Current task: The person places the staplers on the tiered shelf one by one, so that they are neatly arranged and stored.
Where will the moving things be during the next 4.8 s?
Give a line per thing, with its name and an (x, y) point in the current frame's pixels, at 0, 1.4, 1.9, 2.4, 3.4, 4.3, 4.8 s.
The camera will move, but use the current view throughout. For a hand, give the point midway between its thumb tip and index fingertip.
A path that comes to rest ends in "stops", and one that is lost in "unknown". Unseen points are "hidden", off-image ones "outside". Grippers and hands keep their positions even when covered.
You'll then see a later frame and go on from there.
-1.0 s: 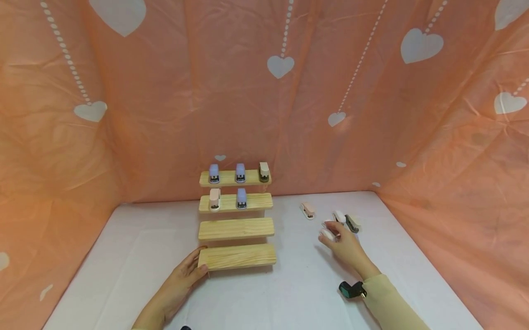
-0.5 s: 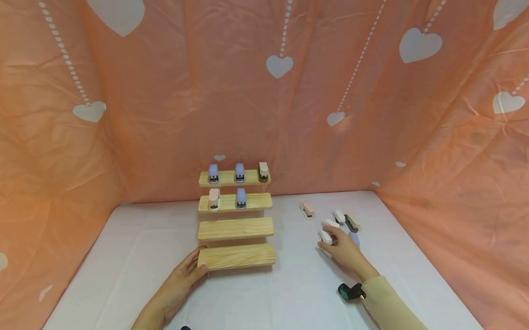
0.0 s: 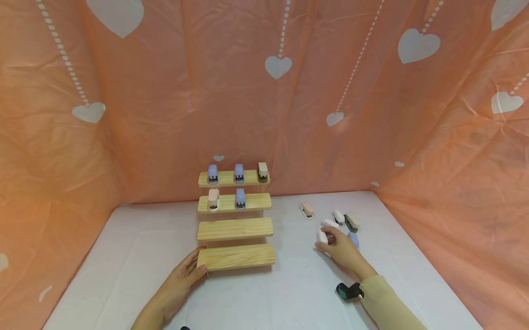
white mini stapler: (322, 238) (275, 198) (268, 196) stops
right hand: (315, 237) (267, 199) (260, 197) (260, 200) (263, 198) (318, 224) (341, 230)

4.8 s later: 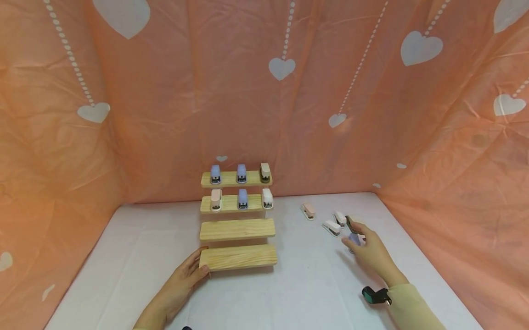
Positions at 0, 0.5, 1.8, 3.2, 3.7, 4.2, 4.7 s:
lavender mini stapler: (356, 240) (355, 241) (346, 236) (274, 228) (235, 227) (224, 227) (221, 228)
right hand: (343, 231) (347, 237) (339, 234) (266, 228) (228, 229) (216, 228) (214, 229)

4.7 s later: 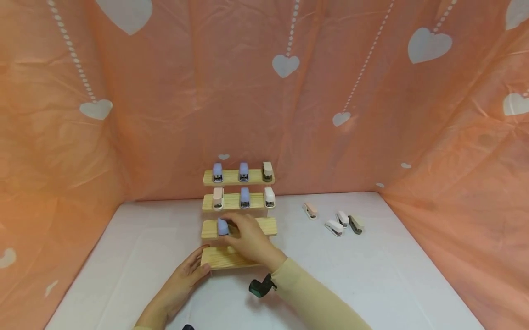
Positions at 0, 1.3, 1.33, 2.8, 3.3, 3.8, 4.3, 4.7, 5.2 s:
white mini stapler: (335, 227) (335, 227) (335, 227) (335, 227) (335, 226) (335, 227) (333, 228) (330, 230) (316, 231)
right hand: (216, 228) (225, 231) (228, 231) (322, 220) (326, 221) (325, 224) (327, 228) (324, 230) (309, 230)

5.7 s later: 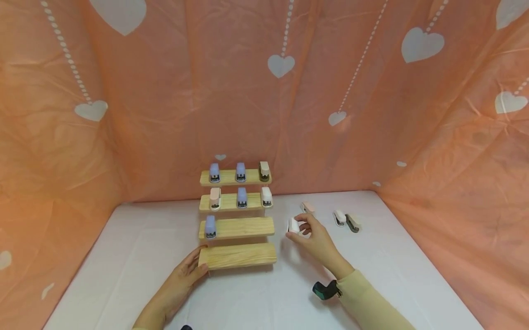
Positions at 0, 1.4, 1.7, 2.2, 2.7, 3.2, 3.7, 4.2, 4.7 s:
white mini stapler: (293, 226) (243, 224) stops
right hand: (287, 227) (235, 225) (235, 225) (235, 224) (242, 228) (270, 228) (293, 213) (303, 201) (303, 201)

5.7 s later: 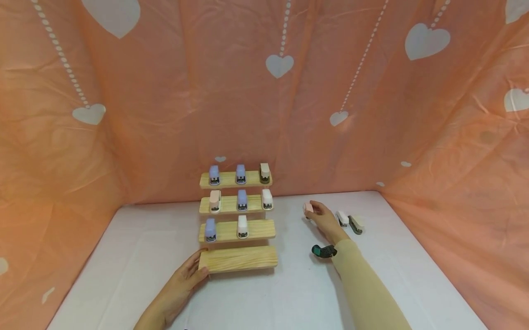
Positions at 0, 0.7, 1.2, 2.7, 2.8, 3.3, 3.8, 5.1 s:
pink mini stapler: (309, 209) (309, 210) (308, 214) (274, 221) (272, 221) (268, 222) stops
right hand: (305, 207) (303, 207) (302, 209) (269, 221) (267, 221) (264, 221) (266, 224) (330, 213)

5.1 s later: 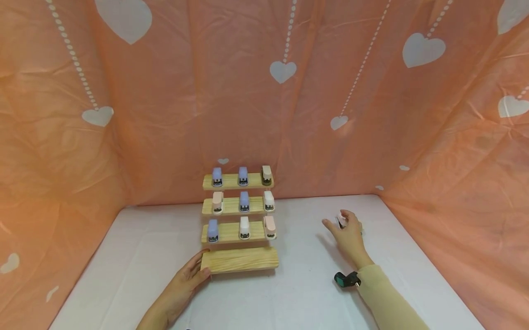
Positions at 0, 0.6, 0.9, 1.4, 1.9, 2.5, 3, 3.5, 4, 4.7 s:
white mini stapler: (342, 220) (341, 220) (339, 221) (334, 223) (325, 235) (290, 254) (270, 256) (268, 257) (257, 260) (226, 258)
right hand: (330, 216) (331, 216) (330, 220) (327, 222) (319, 234) (284, 256) (262, 260) (262, 260) (250, 264) (221, 259)

